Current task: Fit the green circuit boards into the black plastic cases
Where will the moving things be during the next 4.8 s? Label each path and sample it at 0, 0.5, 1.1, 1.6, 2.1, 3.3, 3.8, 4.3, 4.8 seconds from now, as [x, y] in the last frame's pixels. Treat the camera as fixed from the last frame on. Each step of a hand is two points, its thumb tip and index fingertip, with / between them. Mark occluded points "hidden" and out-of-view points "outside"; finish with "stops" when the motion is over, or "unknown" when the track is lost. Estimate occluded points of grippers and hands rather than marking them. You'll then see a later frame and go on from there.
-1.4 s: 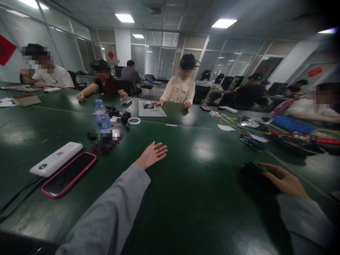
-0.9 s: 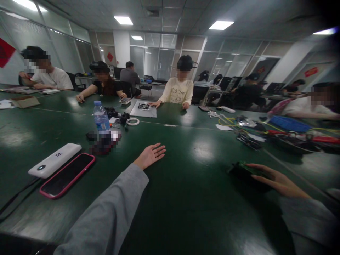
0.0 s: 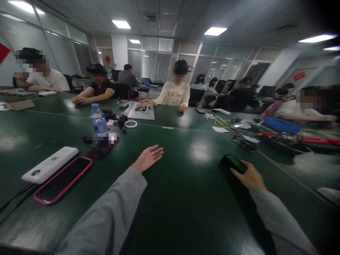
black plastic case: [234, 166] [167, 152] [163, 152] stops
green circuit board: [236, 163] [167, 149] [163, 149] [161, 151] stops
right hand: [232, 168]/[240, 161] [169, 158]/[170, 147] [166, 159]/[166, 150] [165, 160]/[163, 151] [164, 161]/[163, 152] [166, 157]/[166, 151] stops

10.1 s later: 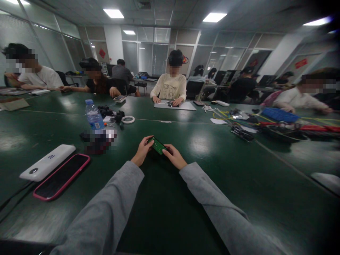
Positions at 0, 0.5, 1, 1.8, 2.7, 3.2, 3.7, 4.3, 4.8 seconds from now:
black plastic case: [158, 146] [159, 147] [167, 143] [156, 148] [169, 142] [169, 145] [169, 147] [173, 150] [172, 150]
left hand: [154, 141]/[153, 137] [156, 143]/[156, 138] [157, 140]/[161, 141] [148, 137]/[161, 141] [143, 136]/[155, 138] stops
right hand: [163, 151]/[162, 146] [163, 152]/[162, 145] [168, 149]/[171, 140] [155, 157]/[160, 142] [172, 147]/[172, 138] [170, 148]/[170, 140] [173, 145]/[175, 140] [182, 144]/[179, 142] [185, 144]/[182, 141]

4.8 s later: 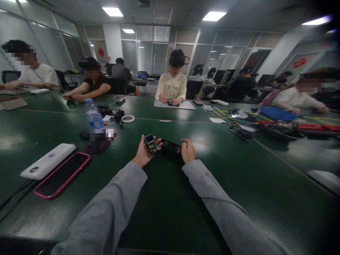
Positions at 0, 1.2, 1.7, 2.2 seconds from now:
black plastic case: [172, 149] [167, 145] [205, 150] [254, 156]
right hand: [184, 143]/[182, 140] [169, 150]/[171, 139] unknown

